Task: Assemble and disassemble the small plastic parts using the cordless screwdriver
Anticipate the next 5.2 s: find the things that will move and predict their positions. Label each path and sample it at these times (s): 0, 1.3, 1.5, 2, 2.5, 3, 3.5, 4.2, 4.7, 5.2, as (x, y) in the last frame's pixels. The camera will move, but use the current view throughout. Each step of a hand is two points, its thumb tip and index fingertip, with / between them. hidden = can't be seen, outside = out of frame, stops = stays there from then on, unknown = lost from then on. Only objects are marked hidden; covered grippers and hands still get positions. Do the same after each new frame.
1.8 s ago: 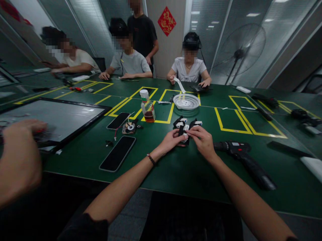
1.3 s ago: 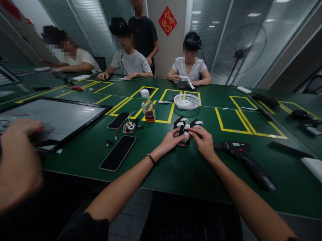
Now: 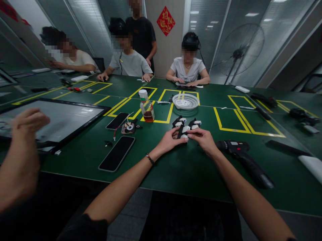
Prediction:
left hand: (187, 140)/(183, 128) (184, 134)/(183, 127) (181, 131)/(180, 126) (182, 132)/(181, 127) (184, 133)/(182, 127) (184, 135)/(180, 125) (184, 136)/(179, 124) (186, 137)/(181, 125) (183, 131)/(185, 129) (185, 134)/(187, 129)
right hand: (190, 136)/(188, 131) (191, 134)/(189, 125) (198, 133)/(195, 130) (196, 146)/(194, 147) (192, 133)/(187, 130) (189, 135)/(188, 131) (189, 136)/(188, 133) (189, 136)/(190, 135) (192, 129)/(190, 130) (189, 133)/(187, 131)

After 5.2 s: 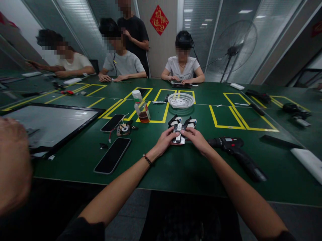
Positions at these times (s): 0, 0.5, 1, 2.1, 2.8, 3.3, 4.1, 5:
black cordless screwdriver: (235, 150) (235, 150) (235, 150) (235, 150) (235, 150) (235, 150) (235, 150) (245, 150)
black and white plastic assembly: (178, 135) (179, 134) (178, 135) (179, 134) (180, 134) (209, 124) stops
black and white plastic assembly: (190, 123) (190, 123) (190, 123) (190, 123) (190, 123) (190, 123) (190, 123) (198, 123)
left hand: (179, 133)/(181, 128) (178, 132)/(181, 128) (179, 132)/(180, 128) (179, 132)/(179, 125) (179, 131)/(180, 124) (182, 133)/(181, 126) (193, 129)/(187, 121) (205, 127)/(194, 127)
right hand: (183, 131)/(182, 130) (183, 131)/(182, 130) (181, 133)/(181, 130) (182, 134)/(181, 128) (183, 133)/(182, 128) (207, 123)/(210, 119) (227, 132)/(233, 120) (240, 158)/(241, 151)

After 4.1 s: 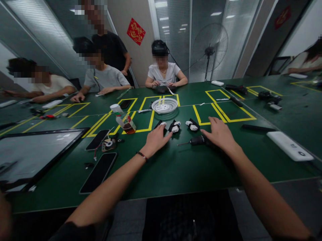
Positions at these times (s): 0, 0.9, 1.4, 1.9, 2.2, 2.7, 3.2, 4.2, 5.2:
black cordless screwdriver: (207, 142) (221, 144) (216, 144) (196, 134) (179, 125) (186, 129) (185, 135) (185, 138) (187, 137)
black and white plastic assembly: (175, 127) (181, 125) (178, 130) (155, 133) (152, 133) (154, 135) (150, 133) stops
left hand: (173, 133)/(168, 125) (187, 129)/(178, 130) (181, 130)/(180, 131) (149, 130)/(156, 133) (146, 132)/(153, 136) (150, 133)/(156, 138) (150, 134)/(150, 131) (151, 135)/(146, 132) (153, 135)/(143, 131)
right hand: (204, 130)/(208, 118) (220, 152)/(222, 144) (223, 153)/(224, 146) unknown

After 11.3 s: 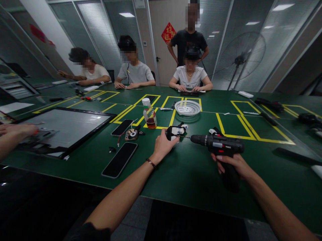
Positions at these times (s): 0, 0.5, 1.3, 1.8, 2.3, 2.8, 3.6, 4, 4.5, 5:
black cordless screwdriver: (225, 151) (225, 151) (230, 148) (241, 159) (242, 156) (242, 159) stops
black and white plastic assembly: (174, 133) (174, 133) (175, 134) (183, 143) (184, 144) (182, 137) (176, 134) (178, 134) (180, 135) (183, 138)
tiny black plastic piece: hidden hidden hidden hidden (183, 153) (183, 153) (183, 153) (183, 150) (186, 146) (190, 139)
left hand: (179, 137)/(170, 131) (179, 137)/(170, 131) (180, 139)/(172, 130) (185, 151)/(184, 135) (183, 154)/(186, 136) (183, 146)/(181, 130) (179, 135)/(178, 134) (180, 137)/(179, 134) (182, 138)/(180, 136) (185, 140)/(183, 139)
right hand: (219, 157)/(214, 158) (219, 157)/(214, 158) (228, 154)/(222, 153) (237, 156)/(237, 161) (241, 155)/(246, 162) (240, 155)/(248, 162) (187, 156)/(180, 150) (189, 152)/(183, 150) (191, 146)/(188, 143) (194, 141)/(193, 139)

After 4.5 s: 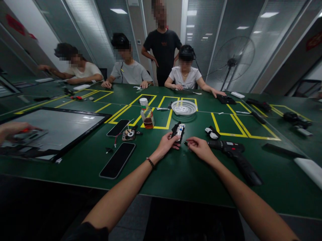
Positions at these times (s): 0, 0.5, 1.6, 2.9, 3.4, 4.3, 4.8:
black and white plastic assembly: (178, 134) (181, 137) (183, 140) (182, 139) (182, 140) (177, 135) (178, 136)
tiny black plastic piece: (186, 143) (190, 136) (187, 136) hidden hidden hidden hidden
left hand: (180, 136)/(178, 135) (183, 139)/(181, 138) (185, 141)/(185, 141) (186, 144)/(184, 138) (185, 142)/(184, 137) (176, 133)/(179, 135) (175, 133)/(184, 137)
right hand: (189, 144)/(186, 141) (192, 139)/(191, 137) (192, 140)/(187, 137) (190, 141)/(186, 137) (190, 143)/(185, 138) (184, 153)/(184, 154) (186, 152)/(186, 151)

